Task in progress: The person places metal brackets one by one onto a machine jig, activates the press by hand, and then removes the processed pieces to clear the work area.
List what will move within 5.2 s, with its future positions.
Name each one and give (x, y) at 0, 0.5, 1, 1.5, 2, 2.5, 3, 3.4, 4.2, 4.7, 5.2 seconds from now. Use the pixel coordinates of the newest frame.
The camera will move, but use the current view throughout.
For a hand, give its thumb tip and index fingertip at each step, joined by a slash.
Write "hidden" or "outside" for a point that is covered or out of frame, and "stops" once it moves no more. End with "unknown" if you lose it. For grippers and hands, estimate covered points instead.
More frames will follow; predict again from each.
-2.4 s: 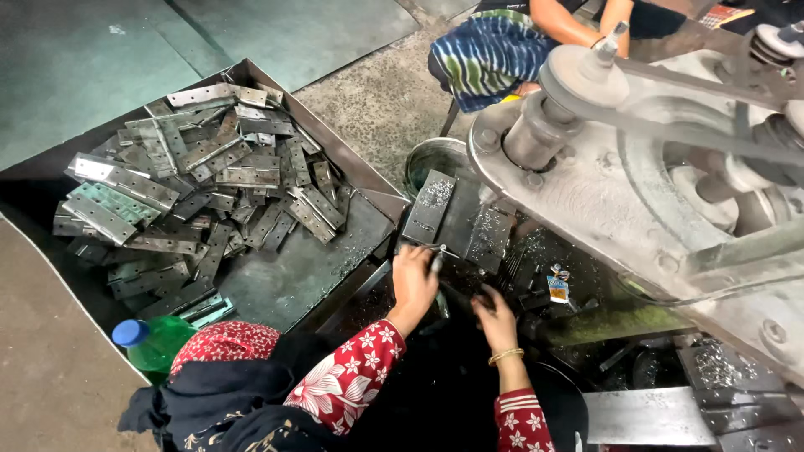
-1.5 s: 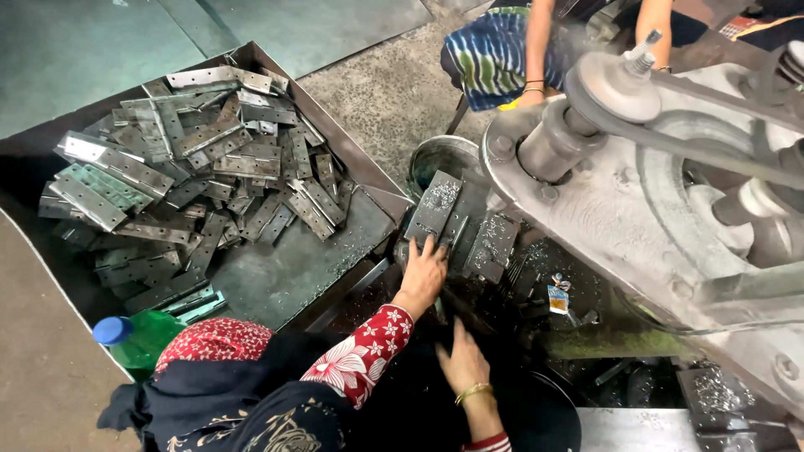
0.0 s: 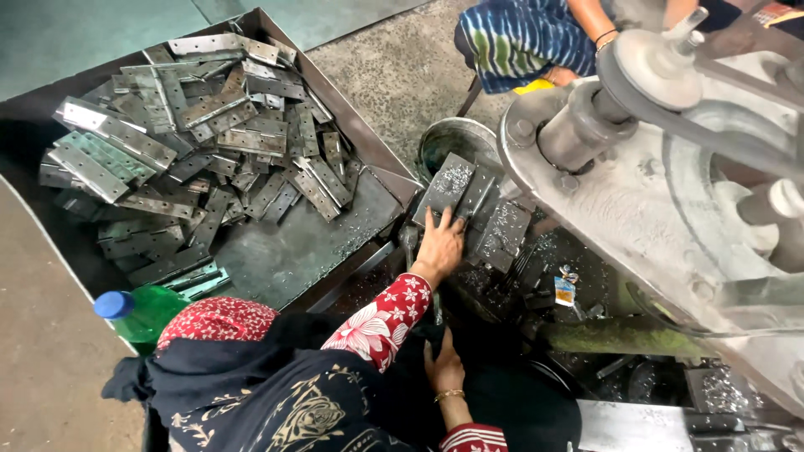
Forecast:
metal lever handle: (436, 301) (432, 302) (442, 287) (438, 283) (438, 285) (443, 285) (452, 297) (448, 288) (438, 292) (434, 297) (435, 302)
steel hinge bracket: hidden hidden hidden (314, 192) (299, 222) (350, 208) (475, 234) (467, 224) (468, 197) (470, 202) (474, 196)
left hand: (458, 244)/(458, 232) (461, 224)/(456, 218) (406, 211)/(400, 185) (322, 229)/(302, 222) (304, 254)/(284, 245) (357, 224)/(341, 211) (465, 273)/(465, 264) (441, 266)/(444, 250) (449, 246)/(446, 238) (451, 239)/(449, 231) (456, 234)/(454, 225)
right hand: (427, 343)/(448, 325) (420, 341)/(445, 321) (446, 332)/(460, 306) (441, 329)/(460, 303) (442, 329)/(458, 302) (443, 329)/(460, 301) (449, 333)/(462, 298) (444, 327)/(463, 296) (436, 337)/(455, 309) (424, 340)/(450, 318) (425, 344)/(447, 322)

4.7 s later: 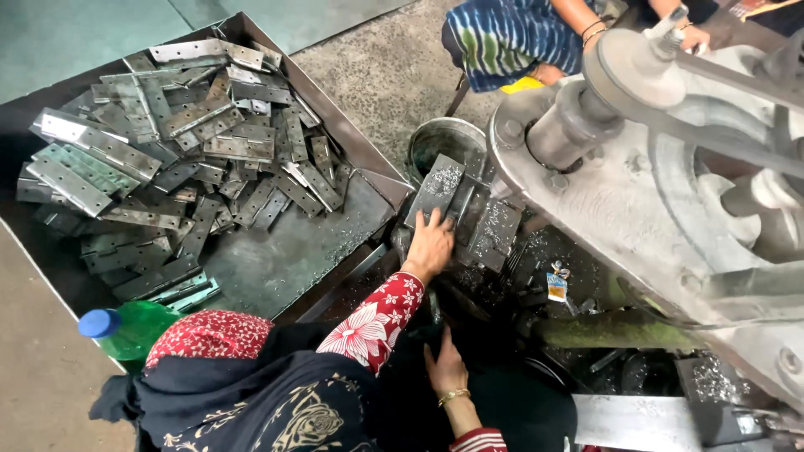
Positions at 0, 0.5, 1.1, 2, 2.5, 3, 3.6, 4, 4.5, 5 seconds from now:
steel hinge bracket: (466, 205) (469, 199) (472, 192) (474, 191) (463, 229) (461, 250) (485, 250) (456, 229) (461, 217) (459, 218)
left hand: (448, 243)/(446, 235) (453, 238)/(451, 229) (459, 223)/(455, 216) (455, 227)/(451, 220) (439, 277)/(435, 265) (443, 282)/(448, 267) (441, 238)/(440, 214) (434, 271)/(436, 255) (441, 255)/(441, 245) (439, 259)/(439, 251)
right hand: (426, 345)/(450, 322) (427, 349)/(448, 326) (427, 349)/(448, 327) (422, 353)/(445, 330) (442, 341)/(461, 311) (443, 333)/(458, 315) (493, 273)/(501, 262) (455, 288)/(458, 272) (427, 344)/(450, 322) (421, 346)/(443, 324)

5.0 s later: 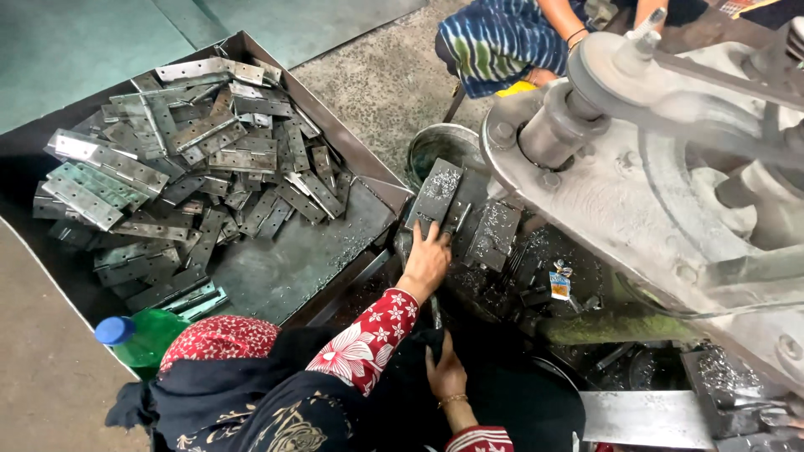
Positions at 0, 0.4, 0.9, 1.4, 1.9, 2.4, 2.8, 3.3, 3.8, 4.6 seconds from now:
metal lever handle: (435, 308) (445, 306) (441, 306) (437, 304) (441, 305) (441, 311) (435, 300) (437, 290) (436, 289) (451, 305)
steel hinge bracket: (461, 220) (467, 220) (467, 211) (468, 197) (472, 190) (481, 195) (475, 194) stops
steel hinge bracket: (266, 215) (266, 215) (266, 215) (266, 215) (266, 215) (266, 215) (266, 215) (276, 216) (296, 236) (460, 235)
left hand: (443, 261)/(442, 253) (453, 257)/(449, 250) (454, 249)/(450, 243) (452, 244)/(450, 236) (461, 227)/(457, 219) (457, 230)/(458, 216) (398, 228)/(400, 203) (288, 252)/(271, 239) (306, 260)/(283, 254) (466, 278)/(462, 264)
right hand: (427, 347)/(448, 325) (444, 345)/(464, 325) (438, 348)/(458, 327) (431, 346)/(452, 326) (434, 343)/(454, 321) (433, 351)/(455, 330) (445, 347)/(464, 321) (449, 335)/(464, 307) stops

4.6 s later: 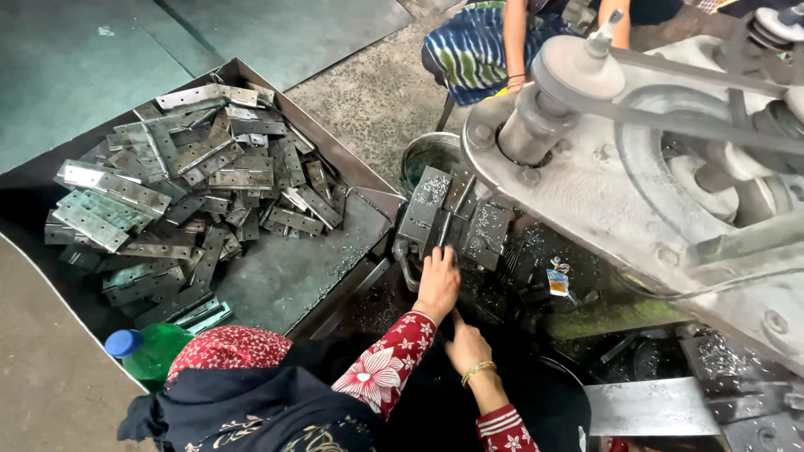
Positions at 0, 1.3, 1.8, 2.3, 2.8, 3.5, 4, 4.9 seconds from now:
metal lever handle: (442, 304) (431, 309) (436, 302) (428, 312) stops
steel hinge bracket: (443, 234) (442, 222) (443, 222) (444, 214) (446, 205) (446, 204) (449, 200) (449, 195)
left hand: (455, 278)/(451, 264) (438, 268)/(441, 257) (439, 269)/(436, 259) (437, 255)/(434, 248) (444, 239)/(440, 236) (438, 249)/(438, 242) (440, 247)/(439, 241) (445, 236)/(439, 231)
right hand: (442, 337)/(455, 304) (426, 352)/(446, 323) (439, 342)/(456, 310) (421, 354)/(441, 330) (424, 354)/(445, 329) stops

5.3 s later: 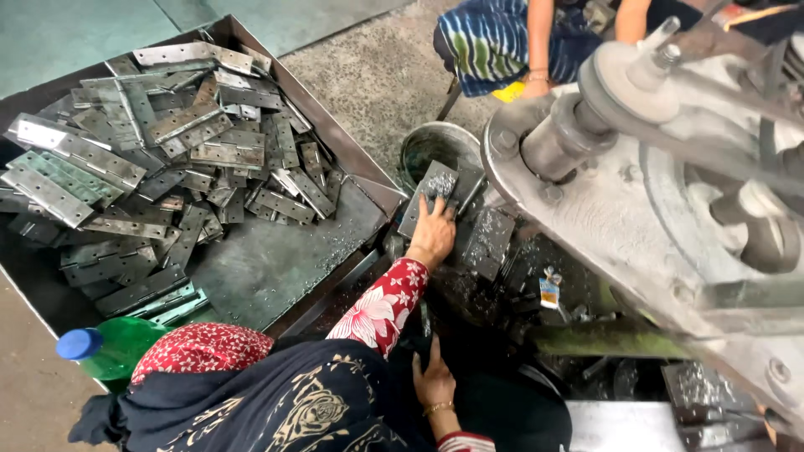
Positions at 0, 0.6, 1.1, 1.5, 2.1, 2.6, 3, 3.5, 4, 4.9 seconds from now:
metal lever handle: (425, 315) (435, 308) (439, 311) (435, 300) stops
steel hinge bracket: (469, 193) (464, 205) (452, 249) (447, 264) (446, 246) (447, 227) (450, 221) (452, 227) (454, 229) (456, 222)
left hand: (452, 231)/(447, 224) (449, 245)/(445, 236) (429, 287)/(432, 272) (446, 277)/(441, 269) (428, 248)/(433, 228) (425, 269)/(431, 249) (427, 251)/(438, 241) (432, 262)/(435, 247) (437, 266)/(434, 253) (443, 259)/(440, 251)
right hand: (416, 358)/(439, 335) (432, 346)/(453, 321) (435, 349)/(455, 322) (465, 313)/(478, 298) (457, 281)/(456, 265) (448, 309)/(453, 287) (428, 343)/(450, 313) (426, 344)/(449, 313) (430, 340)/(452, 312) (434, 332)/(454, 316)

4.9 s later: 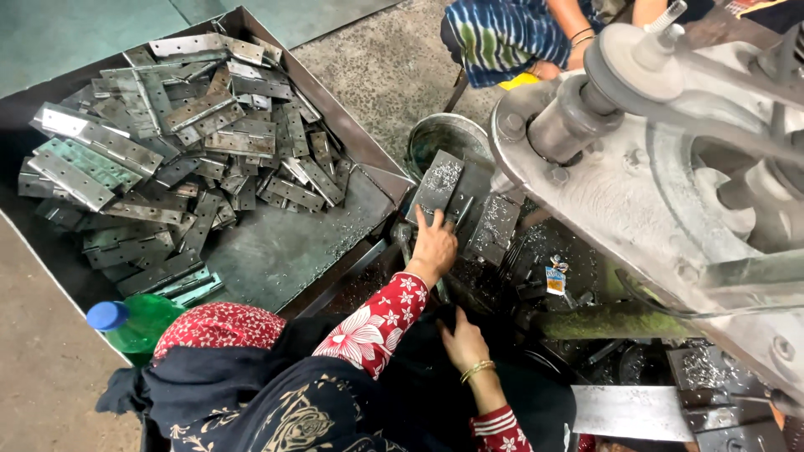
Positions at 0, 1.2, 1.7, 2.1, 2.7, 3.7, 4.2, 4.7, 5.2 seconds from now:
metal lever handle: (441, 290) (432, 293) (449, 292) (445, 296) (434, 305) (434, 289) (429, 277) stops
steel hinge bracket: (462, 212) (452, 203) (464, 213) (472, 206) (470, 200) (465, 185) stops
steel hinge bracket: (293, 196) (293, 196) (293, 196) (293, 196) (293, 196) (293, 196) (288, 199) (300, 197) (299, 218)
left hand: (449, 249)/(446, 241) (436, 248)/(433, 240) (450, 256)/(448, 244) (454, 245)/(452, 236) (453, 238)/(451, 229) (427, 214)/(431, 189) (303, 215)/(300, 206) (309, 217)/(305, 218) (296, 236)/(289, 233)
right hand: (441, 321)/(461, 305) (429, 334)/(449, 312) (441, 328)/(462, 299) (443, 335)/(464, 313) (425, 343)/(447, 325) (434, 330)/(455, 305) (443, 321)/(453, 292) stops

